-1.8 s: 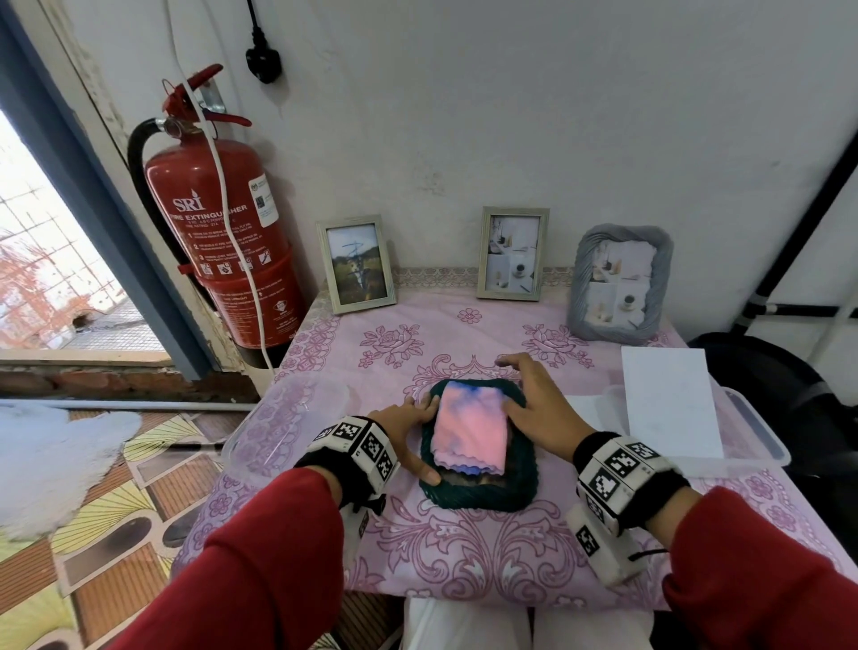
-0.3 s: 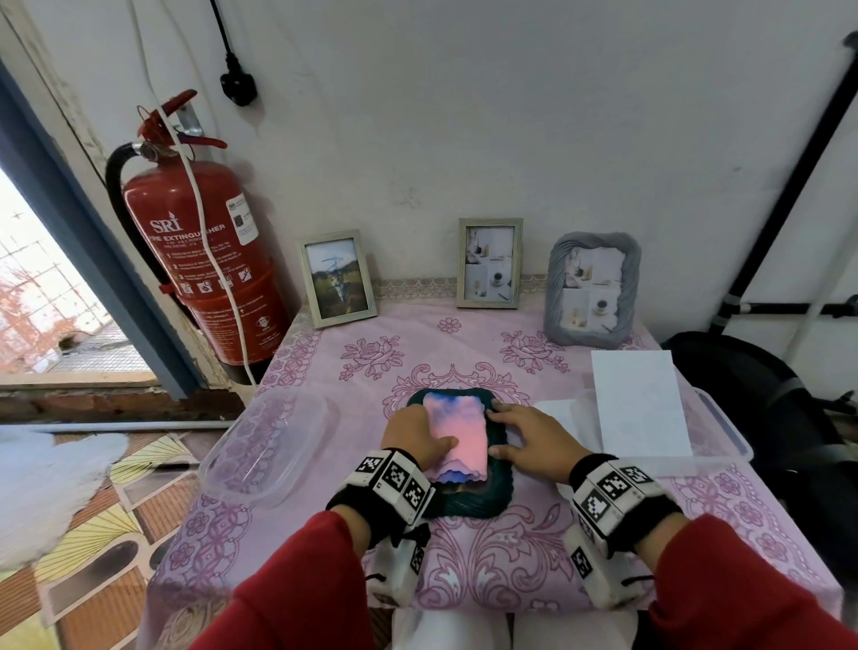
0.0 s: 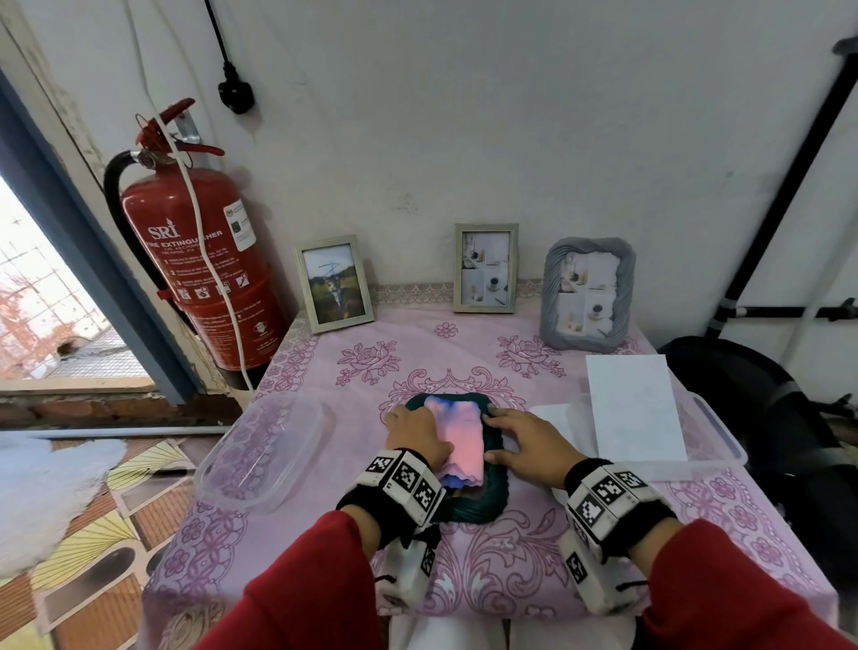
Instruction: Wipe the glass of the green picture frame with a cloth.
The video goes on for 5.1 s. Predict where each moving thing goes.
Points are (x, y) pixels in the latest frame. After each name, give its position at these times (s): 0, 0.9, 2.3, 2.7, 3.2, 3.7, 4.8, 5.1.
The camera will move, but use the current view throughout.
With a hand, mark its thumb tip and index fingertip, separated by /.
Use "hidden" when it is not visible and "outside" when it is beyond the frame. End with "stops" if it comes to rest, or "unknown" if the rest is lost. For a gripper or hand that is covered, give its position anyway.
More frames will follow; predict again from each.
pink and blue cloth: (457, 438) (416, 411) (281, 453) (285, 456) (269, 448) stops
green picture frame: (456, 458) (453, 457) (455, 454) (454, 453) (453, 452) (454, 452) (460, 391) (452, 364)
left hand: (444, 438)/(422, 420) (397, 403)/(386, 366) (280, 458)/(288, 418) (284, 453)/(291, 423) (368, 400)/(367, 386) (416, 424)/(397, 422) (410, 357)/(407, 347) (405, 335)/(403, 321)
right hand: (483, 453)/(482, 411) (481, 453)/(482, 414) (469, 444)/(481, 422) (469, 445)/(480, 428) (488, 439)/(497, 413) (479, 449)/(505, 412) (489, 361)/(493, 349) (483, 336)/(484, 324)

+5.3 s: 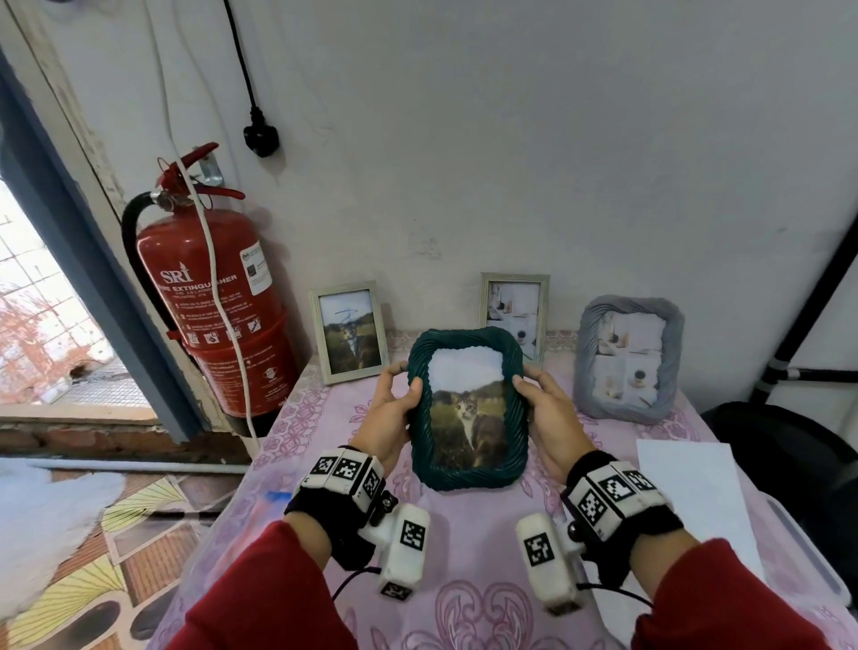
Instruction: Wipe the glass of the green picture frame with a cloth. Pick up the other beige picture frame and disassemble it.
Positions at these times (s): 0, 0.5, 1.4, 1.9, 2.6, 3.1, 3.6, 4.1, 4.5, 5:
green picture frame: (466, 407) (436, 352) (439, 360) (431, 354) (437, 357) stops
beige picture frame: (350, 331) (350, 331) (350, 331) (350, 331) (353, 333) (349, 330) (319, 259) (388, 322) (464, 412) (512, 468)
cat photo with white back and rounded corners: (350, 331) (350, 331) (350, 331) (350, 331) (353, 333) (349, 330) (319, 259) (388, 322) (464, 412) (512, 468)
left hand: (422, 382)/(417, 366) (399, 334)/(395, 321) (401, 345)/(398, 338) (350, 326)/(350, 322) (316, 297)/(305, 283) (315, 297)/(311, 286) (274, 217)/(269, 203) (319, 246)/(320, 233) (407, 329)/(408, 311) (474, 395)/(459, 351)
right hand: (513, 379)/(509, 365) (470, 341)/(475, 318) (474, 354)/(480, 337) (424, 302)/(414, 291) (366, 291)/(360, 270) (370, 282)/(366, 276) (348, 197)/(345, 192) (430, 240)/(436, 237) (534, 351)/(528, 339) (578, 410)/(575, 402)

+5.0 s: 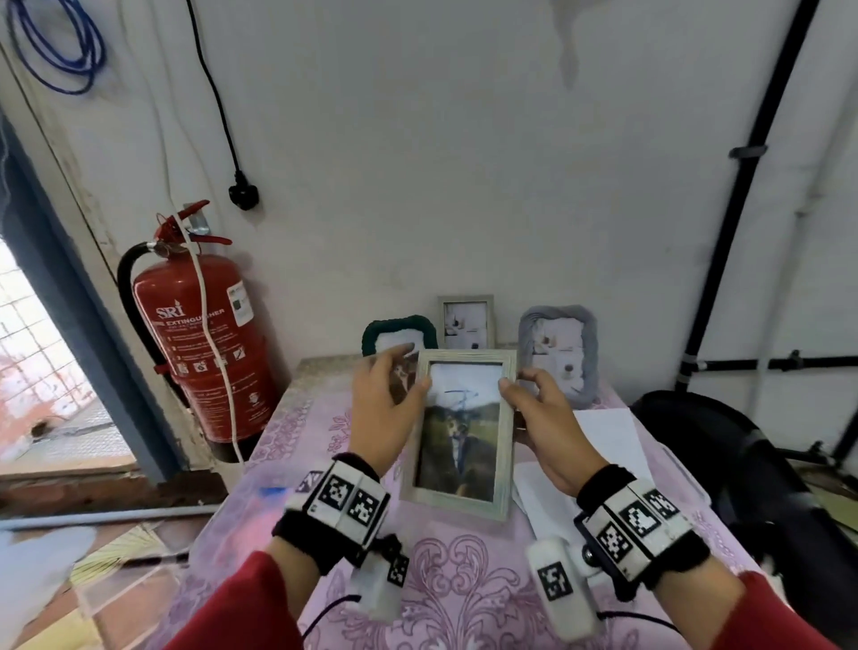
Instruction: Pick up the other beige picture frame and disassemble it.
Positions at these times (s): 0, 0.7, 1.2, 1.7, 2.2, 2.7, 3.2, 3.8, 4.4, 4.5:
beige picture frame: (460, 432) (442, 429) (454, 460) (451, 498) (450, 507) stops
brown backing board with stand: hidden (454, 435) (453, 459) (451, 497) (449, 506) stops
left hand: (425, 373)/(412, 343) (435, 417)/(426, 385) (407, 438)/(405, 425) (415, 478)/(405, 471) (416, 486)/(405, 486) (416, 498)/(406, 490) (416, 497)/(406, 491) (415, 501)/(404, 487) (444, 579)/(451, 541) (441, 578)/(455, 535)
right hand: (500, 377)/(499, 373) (490, 408)/(479, 397) (493, 446)/(492, 431) (482, 482)/(490, 476) (474, 489)/(492, 481) (479, 500)/(491, 478) (483, 505)/(489, 477) (483, 508)/(487, 479) (458, 462)/(457, 446) (452, 460)/(457, 448)

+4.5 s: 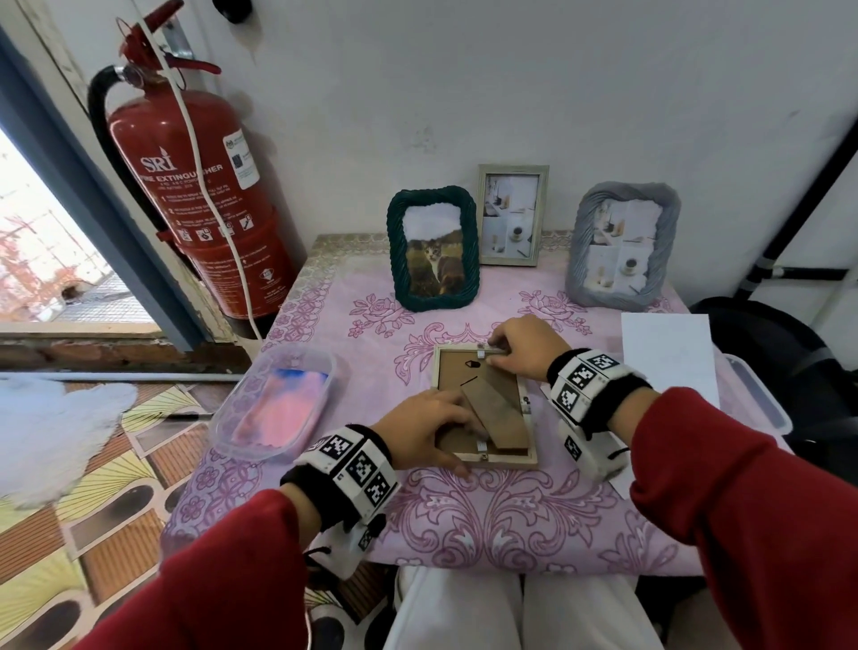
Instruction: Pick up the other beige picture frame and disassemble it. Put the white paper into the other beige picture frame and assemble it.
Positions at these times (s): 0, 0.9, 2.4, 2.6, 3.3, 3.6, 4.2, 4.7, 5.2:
brown backing board with stand: (484, 403) (480, 400) (481, 408) (482, 410) (477, 403) (418, 383) (379, 407) (385, 422) (385, 417)
left hand: (470, 476)/(486, 435) (469, 471)/(458, 447) (448, 410)/(445, 383) (451, 410)/(441, 375) (441, 414)/(431, 372) (379, 390)/(382, 347) (338, 399)/(347, 376) (371, 414)/(375, 396) (414, 419)/(402, 383)
right hand: (485, 358)/(491, 345) (486, 354)/(490, 344) (472, 413)/(495, 381) (478, 426)/(491, 388) (497, 386)/(505, 375) (513, 415)/(520, 377) stops

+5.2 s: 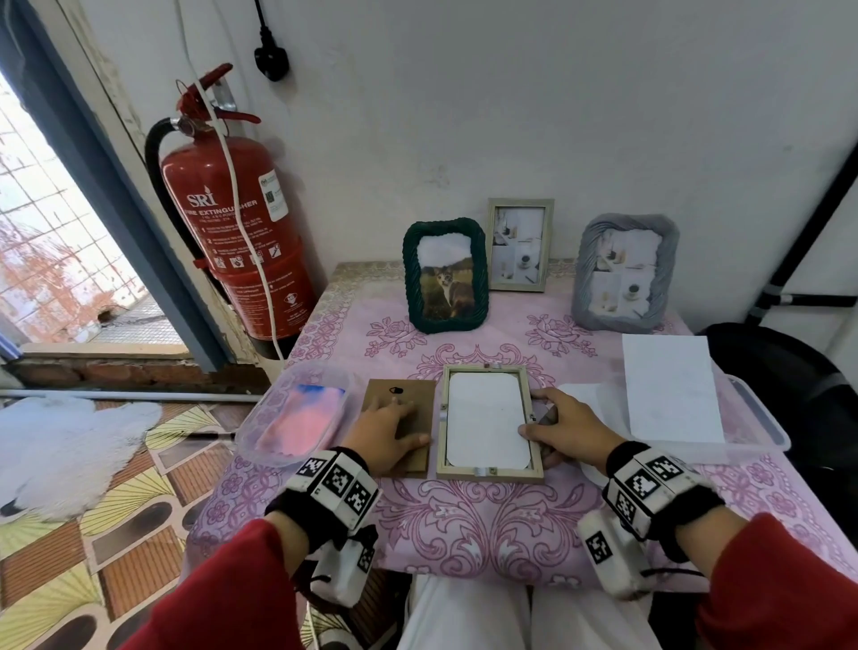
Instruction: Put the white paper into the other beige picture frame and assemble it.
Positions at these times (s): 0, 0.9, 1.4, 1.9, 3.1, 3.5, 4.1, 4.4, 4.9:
cat photo with white back and rounded corners: (488, 421) (489, 416) (492, 401) (552, 394) (616, 431) stops
white rectangular paper: (672, 390) (672, 390) (672, 390) (672, 390) (674, 390) (680, 379) (642, 316) (562, 340) (497, 377)
left hand: (425, 432)/(415, 399) (470, 382)/(458, 363) (462, 406)/(463, 343) (514, 403)/(499, 336) (617, 375)/(608, 351) (645, 381)/(635, 347) (606, 322)/(601, 275) (524, 345)/(519, 292) (469, 367)/(456, 351)
right hand: (520, 431)/(526, 394) (517, 428)/(526, 391) (519, 427)/(534, 390) (623, 438)/(619, 396) (727, 403)/(719, 377) (729, 392)/(738, 355) (689, 314)/(708, 287) (590, 331)/(621, 277) (522, 374)/(536, 304)

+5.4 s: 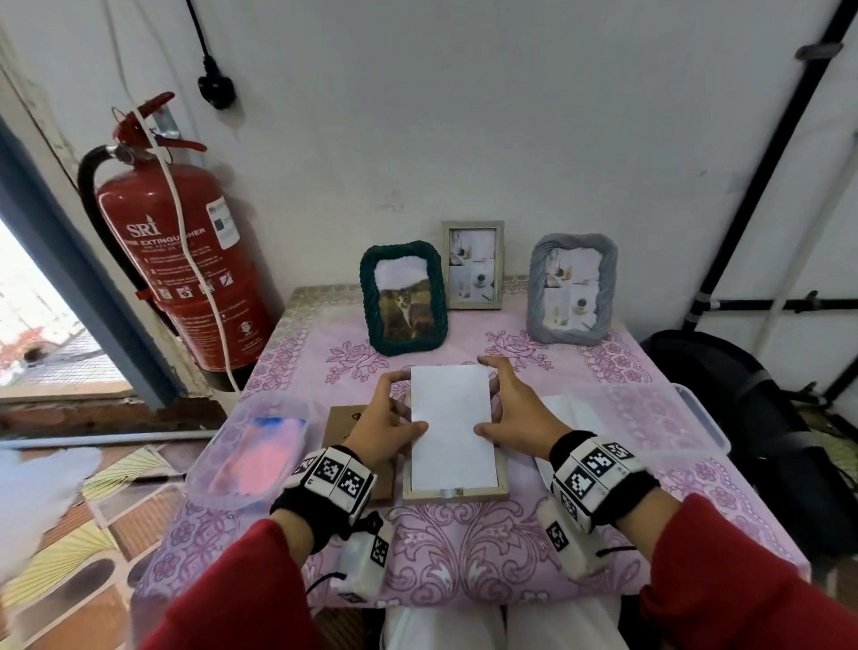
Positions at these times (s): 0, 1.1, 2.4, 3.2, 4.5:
brown backing board with stand: (354, 445) (354, 445) (369, 454) (379, 396) (452, 439)
left hand: (424, 424)/(413, 375) (427, 444)/(409, 391) (376, 441)/(353, 403) (364, 375)/(353, 351) (418, 429)/(406, 402)
right hand: (478, 426)/(480, 360) (471, 435)/(477, 383) (484, 429)/(482, 391) stops

